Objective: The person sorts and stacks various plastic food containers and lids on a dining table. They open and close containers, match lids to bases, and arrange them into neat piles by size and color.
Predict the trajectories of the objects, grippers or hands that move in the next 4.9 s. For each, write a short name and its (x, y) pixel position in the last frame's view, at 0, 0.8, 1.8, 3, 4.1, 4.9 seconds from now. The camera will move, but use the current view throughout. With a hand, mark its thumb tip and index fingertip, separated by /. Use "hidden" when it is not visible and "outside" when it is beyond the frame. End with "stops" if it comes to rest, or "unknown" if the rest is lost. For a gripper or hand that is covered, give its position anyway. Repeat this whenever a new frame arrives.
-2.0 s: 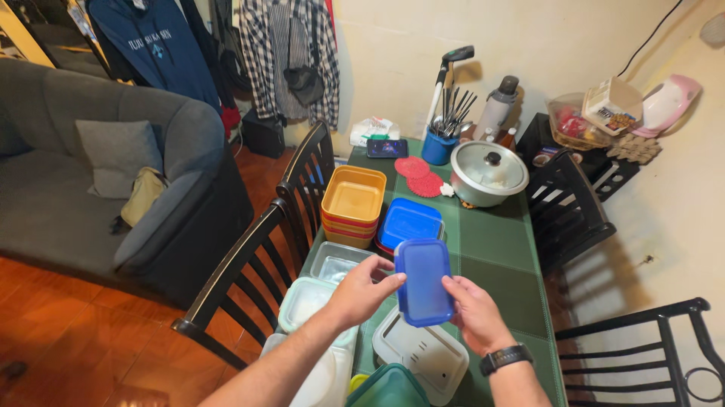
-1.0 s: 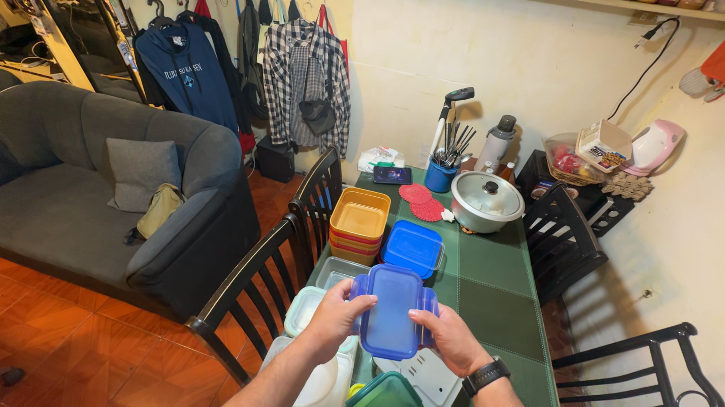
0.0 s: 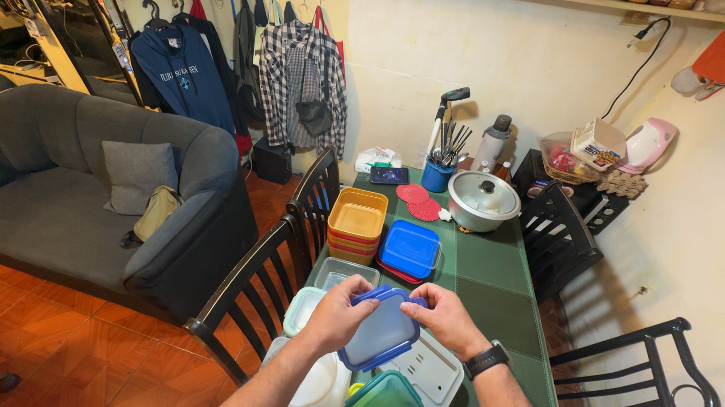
small blue clip-on lid: (379, 329) (376, 303) (341, 236) (409, 253) (401, 247) (445, 263)
small clear rectangular container: (381, 332) (384, 326) (407, 291) (405, 298) stops
clear lid with mint-green rim: (304, 311) (304, 311) (304, 311) (304, 311) (304, 311) (330, 306)
clear rectangular food container: (304, 318) (304, 318) (304, 318) (304, 318) (304, 318) (330, 312)
left hand: (376, 303)/(373, 298) (365, 288)/(369, 293) (312, 287)/(307, 284) (297, 292)/(297, 286) (320, 285)/(314, 277) (306, 308)/(295, 298)
right hand: (404, 307)/(408, 303) (410, 297)/(395, 268) (409, 308)/(421, 295) (425, 282)/(431, 277) (423, 261)/(427, 255) (454, 293)/(462, 290)

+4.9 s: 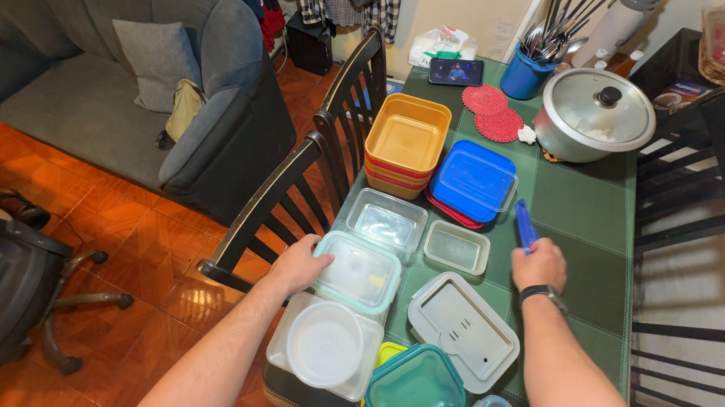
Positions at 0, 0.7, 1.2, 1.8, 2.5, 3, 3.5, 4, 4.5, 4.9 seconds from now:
small blue clip-on lid: (524, 226) (507, 264) (507, 329) stops
clear lid with mint-green rim: (357, 271) (357, 272) (359, 271) (408, 242) (460, 267) (453, 296) (470, 302) (449, 297) (458, 286) (533, 250)
clear rectangular food container: (357, 277) (357, 278) (359, 277) (407, 250) (456, 275) (440, 304) (440, 307) (419, 298) (409, 286) (386, 256)
left hand: (331, 258)/(319, 240) (332, 258)/(326, 256) (338, 260)/(326, 255) (378, 224)/(365, 216) (423, 239)/(413, 230) (433, 263)/(417, 241) (406, 250)/(433, 235) (404, 259)/(454, 249) (393, 250)/(432, 238) (340, 220)/(377, 225)
right hand: (518, 250)/(530, 248) (492, 271)/(498, 268) (389, 275)/(399, 271) (463, 244)/(456, 244) (522, 266)/(499, 258) (490, 276)/(475, 259) (503, 272)/(453, 265) (477, 263)/(430, 258) (498, 255)/(461, 247) (614, 257)/(572, 241)

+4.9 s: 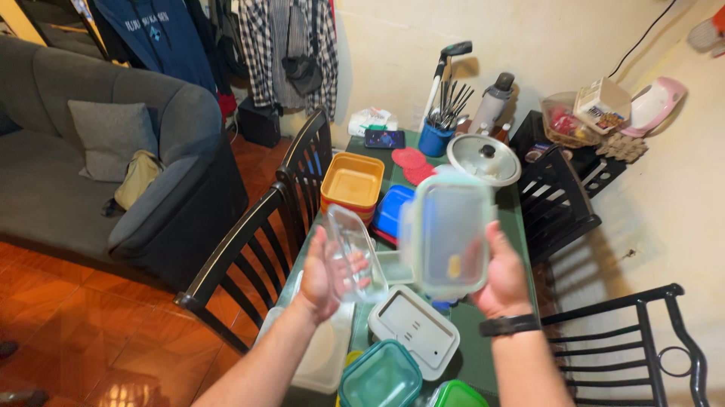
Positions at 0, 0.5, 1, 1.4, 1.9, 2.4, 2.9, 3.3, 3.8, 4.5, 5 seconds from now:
clear lid with mint-green rim: (451, 235) (470, 259) (489, 271) (476, 273) (452, 263) (451, 270) stops
clear rectangular food container: (352, 254) (327, 235) (344, 223) (351, 239) (350, 249) (351, 251) (342, 242) stops
round translucent tub: (309, 352) (309, 352) (309, 352) (309, 352) (309, 352) (309, 352) (309, 352) (309, 352) (312, 336) (374, 271) (377, 270)
round translucent lid: (309, 348) (309, 348) (309, 348) (309, 348) (309, 348) (309, 348) (309, 348) (309, 348) (312, 333) (362, 262) (363, 264)
left hand: (315, 230)/(341, 240) (296, 221)/(314, 219) (340, 212)/(342, 193) (351, 224)/(362, 219) (356, 234)/(360, 233) (354, 234)/(359, 232) (355, 243)/(355, 228) (329, 368)/(336, 300) (329, 356)/(328, 299) (375, 258)/(377, 240) (361, 248)/(382, 248)
right hand: (496, 229)/(473, 226) (508, 253)/(501, 259) (500, 273)/(506, 271) (477, 279)/(484, 276) (442, 278)/(446, 272) (430, 285)/(434, 275) (416, 280)/(420, 266) (396, 295)/(398, 280) (381, 307)/(382, 291) (370, 291)/(386, 239) (365, 292)/(387, 246)

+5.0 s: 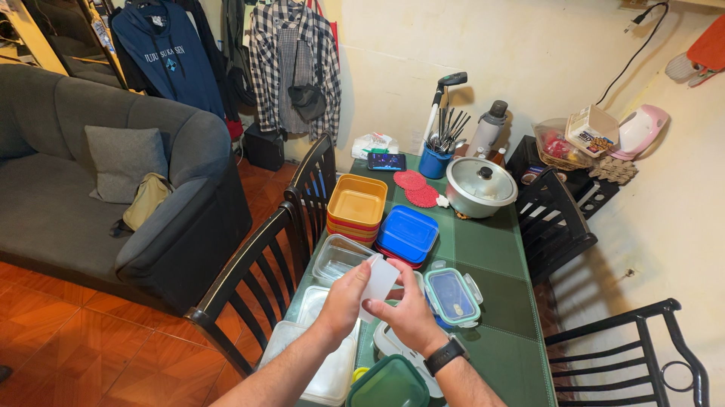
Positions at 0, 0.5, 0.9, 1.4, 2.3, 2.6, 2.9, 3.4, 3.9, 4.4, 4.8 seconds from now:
round translucent tub: (379, 284) (373, 284) (377, 290) (373, 294) (402, 252) (405, 256) (398, 267) (409, 269) (402, 274) stops
round translucent lid: (366, 278) (358, 278) (348, 276) (339, 284) (417, 253) (457, 267) (450, 293) (454, 296) (454, 296) hidden hidden
grey lunch box lid: (402, 352) (402, 352) (402, 352) (402, 352) (402, 352) (402, 352) (402, 352) (402, 352) (423, 350) (458, 331) (429, 286)
divided steel lunch box base: hidden hidden hidden hidden hidden hidden hidden hidden (421, 362) (454, 341) (399, 288)
left hand: (364, 261)/(384, 263) (353, 259)/(374, 263) (330, 252)/(351, 254) (337, 283)/(329, 261) (387, 255)/(394, 249) (388, 242)/(388, 236) (387, 261)/(390, 243) (397, 270)/(403, 259) (385, 314)/(385, 302) (379, 328)/(380, 316) (411, 298)/(389, 272)
right hand: (368, 306)/(389, 262) (363, 304)/(383, 261) (372, 303)/(387, 264) (385, 302)/(385, 268) (425, 260)/(439, 249) (470, 278)/(478, 266) (464, 301)/(470, 292) (466, 304)/(470, 297) (453, 356)/(455, 345) (494, 339)/(503, 328) (457, 315)/(458, 307)

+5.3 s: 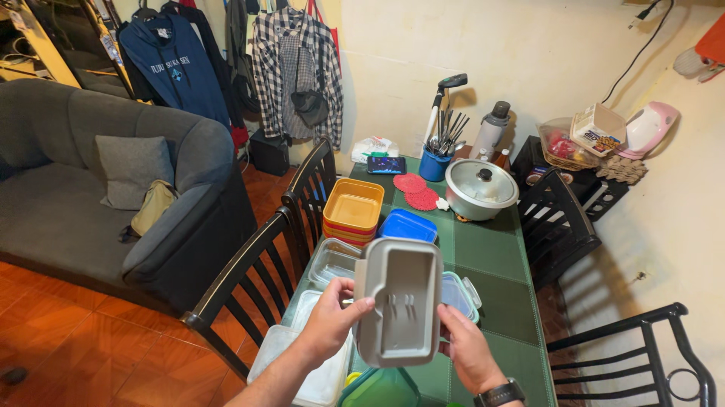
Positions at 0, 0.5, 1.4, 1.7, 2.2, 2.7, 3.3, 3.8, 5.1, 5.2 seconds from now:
grey lunch box lid: (400, 302) (392, 316) (389, 320) (387, 321) (398, 290) (411, 290) (451, 313) (359, 290) (371, 261) (390, 282)
divided steel lunch box base: (394, 305) (393, 320) (403, 280) (398, 278) (399, 295) (405, 283) (436, 260) (433, 268) (356, 199) (356, 199)
left hand: (369, 300)/(362, 290) (358, 299)/(367, 293) (372, 326)/(368, 308) (365, 315)/(364, 296) (354, 281)/(362, 277) (372, 287)/(376, 266) (411, 323)/(419, 288) (335, 292)/(336, 285) (348, 306)/(352, 296) (368, 321)/(376, 313)
right hand: (443, 310)/(425, 311) (442, 313)/(419, 304) (439, 308)/(441, 279) (434, 305)/(438, 288) (462, 290)/(426, 280) (491, 291)/(439, 285) (493, 305)/(456, 295) (438, 269)/(438, 268) (424, 272)/(398, 275) (451, 281)/(425, 279)

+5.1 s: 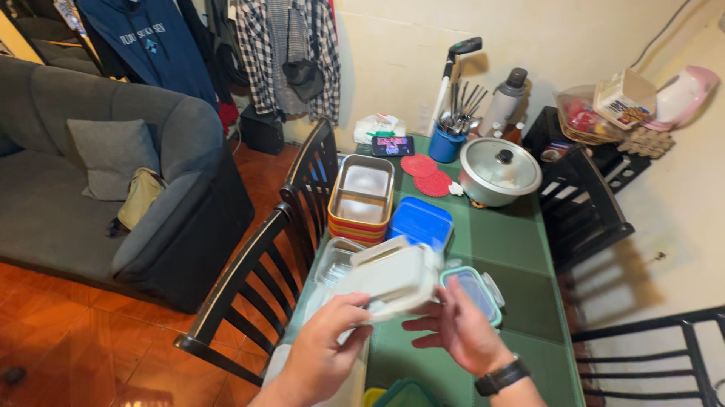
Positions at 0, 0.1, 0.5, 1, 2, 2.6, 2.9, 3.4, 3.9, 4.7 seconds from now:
grey lunch box lid: (386, 279) (409, 301) (464, 279) (429, 212) (425, 229) stops
frosted rectangular takeaway container: (292, 374) (292, 374) (292, 374) (292, 374) (313, 390) (365, 357) (385, 351) (385, 375) (398, 381) (399, 384)
left hand: (362, 332)/(365, 321) (386, 350)/(396, 342) (395, 371)/(401, 343) (290, 389)/(289, 363) (284, 355)/(284, 356) (323, 327)/(319, 339) (391, 375)/(353, 297) (409, 403)/(369, 309) (407, 404)/(377, 304) (406, 399)/(380, 304)
right hand: (446, 284)/(414, 285) (479, 296)/(446, 290) (497, 292)/(495, 282) (444, 223)/(449, 212) (434, 296)/(434, 285) outside/(356, 379) (390, 365)/(389, 334) (423, 347)/(395, 328) (453, 330)/(416, 320) (462, 331)/(423, 322)

